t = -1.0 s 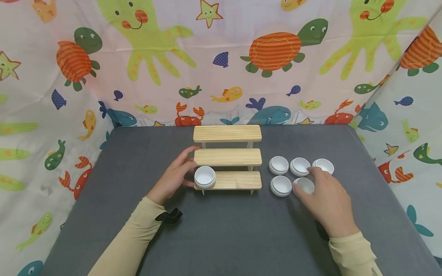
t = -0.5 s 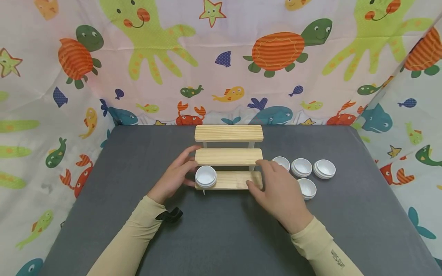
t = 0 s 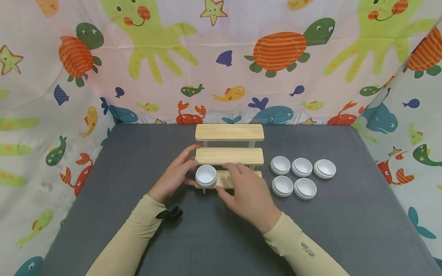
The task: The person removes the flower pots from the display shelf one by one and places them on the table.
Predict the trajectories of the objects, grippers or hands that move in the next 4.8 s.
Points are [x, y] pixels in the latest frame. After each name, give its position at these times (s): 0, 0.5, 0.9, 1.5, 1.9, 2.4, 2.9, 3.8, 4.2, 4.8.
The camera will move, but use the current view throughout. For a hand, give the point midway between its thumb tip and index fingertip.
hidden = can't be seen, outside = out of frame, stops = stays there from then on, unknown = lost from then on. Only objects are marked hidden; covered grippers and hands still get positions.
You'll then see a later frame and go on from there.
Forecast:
small white round flower pot: [207, 176] [207, 176] [206, 176] [210, 177] [226, 179] [253, 178] [291, 177] [331, 185] stops
right hand: [222, 177] [207, 177] [205, 176] [209, 178] [226, 178] [253, 178] [290, 176] [329, 184] stops

